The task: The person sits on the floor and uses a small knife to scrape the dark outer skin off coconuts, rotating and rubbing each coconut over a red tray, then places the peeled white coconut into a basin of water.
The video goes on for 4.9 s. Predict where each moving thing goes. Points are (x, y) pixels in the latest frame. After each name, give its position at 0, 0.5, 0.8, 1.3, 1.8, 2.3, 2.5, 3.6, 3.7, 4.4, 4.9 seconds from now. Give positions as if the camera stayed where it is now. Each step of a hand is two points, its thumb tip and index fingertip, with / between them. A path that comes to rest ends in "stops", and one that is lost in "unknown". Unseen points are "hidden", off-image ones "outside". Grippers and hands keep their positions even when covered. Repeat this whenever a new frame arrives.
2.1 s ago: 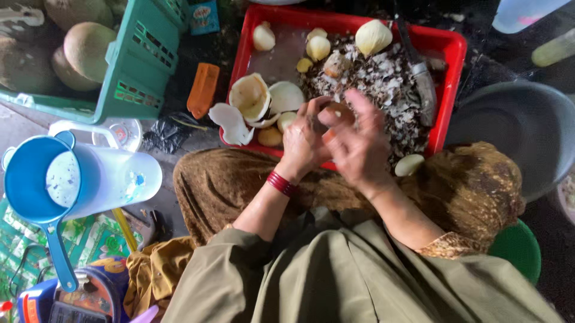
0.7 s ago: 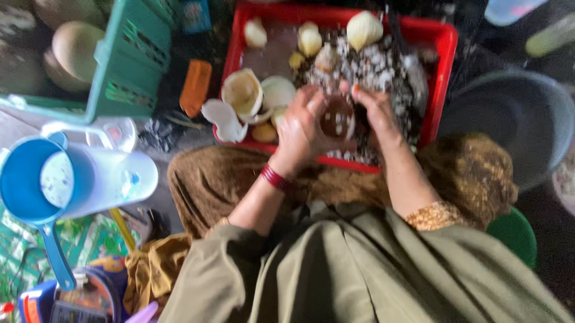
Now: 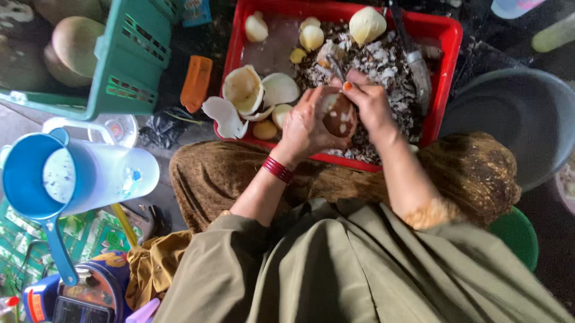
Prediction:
small dark peeling knife: (339, 74) (351, 79) (351, 71) (338, 88) (372, 68) (337, 103) (346, 82) (346, 81) (349, 81) (337, 81) (351, 79)
right hand: (340, 92)/(332, 89) (352, 93)/(349, 90) (349, 92)/(341, 86) (337, 96)/(336, 95) (369, 86)/(359, 83) (346, 93)/(341, 85) (346, 90)/(337, 88) (350, 92)/(341, 90) (358, 88)/(347, 86) (344, 92)/(341, 87) (357, 88)/(347, 86)

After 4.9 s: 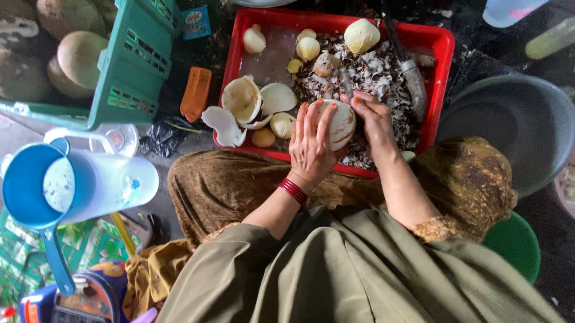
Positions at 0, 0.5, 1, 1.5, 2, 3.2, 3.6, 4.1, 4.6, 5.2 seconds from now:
small dark peeling knife: (348, 88) (347, 88) (351, 88) (316, 120) (341, 91) (344, 94) (342, 84) (327, 105) (332, 104) (339, 88)
left hand: (345, 141)/(334, 101) (338, 148)/(340, 102) (339, 138)/(328, 99) (343, 136)/(326, 92) (349, 141)/(329, 98) (349, 141)/(330, 93) (346, 144)/(331, 98) (342, 138)/(327, 97) (346, 144)/(322, 92) (344, 149)/(331, 99)
right hand: (354, 96)/(344, 95) (352, 101)/(341, 103) (355, 103)/(348, 98) (339, 110)/(337, 102) (341, 99)/(340, 95) (347, 100)/(344, 92) (339, 97)/(331, 97) (336, 107)/(335, 99) (346, 105)/(344, 98) (338, 97)/(331, 95)

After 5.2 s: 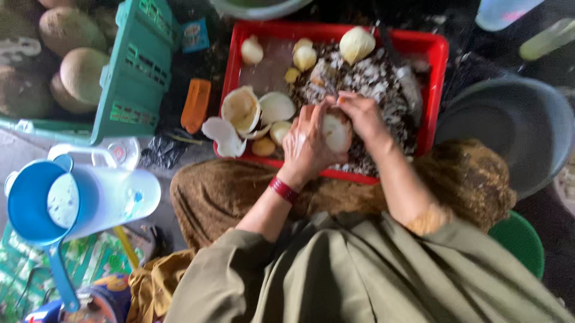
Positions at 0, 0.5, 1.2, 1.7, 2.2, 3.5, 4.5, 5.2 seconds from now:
coconut scraped white: (333, 133) (333, 131) (331, 131) (336, 132) (324, 139) (330, 130) (333, 127) (322, 121)
small dark peeling knife: (336, 95) (347, 100) (332, 92) (345, 94) (317, 116) (324, 97) (333, 90) (322, 114)
left hand: (343, 155)/(328, 105) (347, 151)/(329, 95) (346, 154)/(327, 107) (347, 151)/(327, 100) (345, 151)/(325, 107) (346, 149)/(329, 106) (342, 144)/(326, 103) (339, 137)/(319, 96)
right hand: (335, 103)/(329, 102) (347, 105)/(346, 97) (338, 108)/(331, 111) (350, 114)/(343, 117) (335, 110)/(334, 98) (334, 108)/(332, 103) (336, 94)/(332, 106) (336, 120)/(335, 108)

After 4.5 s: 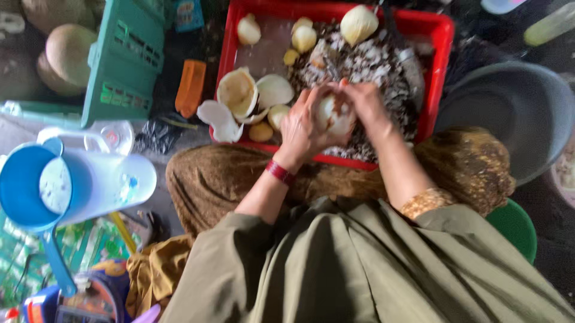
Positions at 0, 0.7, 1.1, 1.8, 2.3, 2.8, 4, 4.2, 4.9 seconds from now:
coconut scraped white: (333, 115) (322, 107) (325, 113) (323, 108) (332, 110) (323, 106) (330, 111) (330, 105) (319, 93)
small dark peeling knife: (334, 75) (323, 101) (320, 94) (325, 90) (337, 76) (345, 80) (328, 73) (334, 60) (341, 76)
left hand: (342, 132)/(327, 89) (339, 124)/(320, 82) (342, 133)/(326, 88) (338, 126)/(319, 82) (338, 135)/(320, 90) (339, 132)/(317, 80) (341, 132)/(324, 86) (340, 128)/(324, 84) (337, 115)/(322, 63)
right hand: (338, 80)/(333, 93) (337, 107)/(336, 94) (330, 93)/(331, 84) (332, 88)/(325, 86) (335, 90)/(332, 94) (353, 82)/(345, 86) (333, 83)/(331, 77) (338, 83)/(337, 79) (354, 87)/(338, 71)

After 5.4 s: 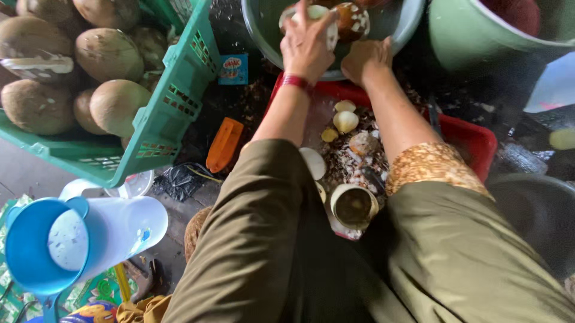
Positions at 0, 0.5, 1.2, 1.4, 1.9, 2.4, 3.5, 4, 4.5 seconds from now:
coconut scraped white: (314, 25) (325, 45) (536, 194) (544, 218) (529, 260) stops
brown coconut with white patch: (351, 21) (351, 21) (351, 21) (351, 21) (351, 21) (351, 21) (340, 24) (333, 46) (333, 46)
left hand: (328, 49)/(337, 7) (336, 47)/(306, 25) (318, 140)/(309, 102) (275, 122)/(267, 103) (275, 122)/(265, 105) (286, 102)/(279, 82) (301, 112)/(290, 92) (306, 118)/(294, 96) (305, 118)/(297, 96)

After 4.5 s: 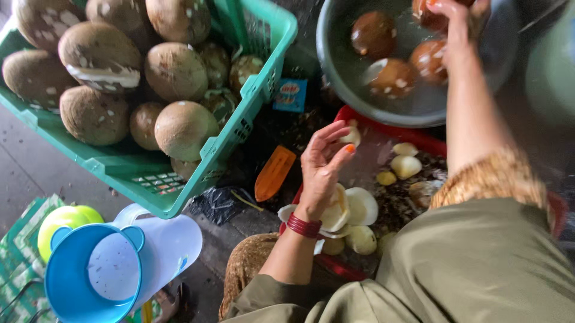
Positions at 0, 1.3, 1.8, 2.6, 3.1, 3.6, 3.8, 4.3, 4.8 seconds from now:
small dark peeling knife: hidden (457, 209) (481, 213) (417, 223) (423, 212) (401, 211) (418, 192) (391, 217) (412, 208)
brown shelled coconut: (438, 11) (391, 212) (393, 214) (386, 211) (392, 219) (386, 220) (397, 224) (379, 228) (392, 216)
left hand: (349, 149)/(341, 123) (393, 239)/(391, 185) (401, 250)/(388, 185) (399, 241)/(388, 185) (394, 248)/(390, 194) (402, 242)/(394, 196) (395, 249)/(397, 195) (390, 222)/(394, 192) (409, 245)/(394, 190)
right hand: outside (433, 203)/(430, 183) (466, 210)/(455, 201) (410, 213)/(416, 193) (406, 205)/(404, 205) (400, 204)/(401, 192) (408, 191)/(398, 181) (391, 211)/(394, 193) (407, 205)/(403, 194)

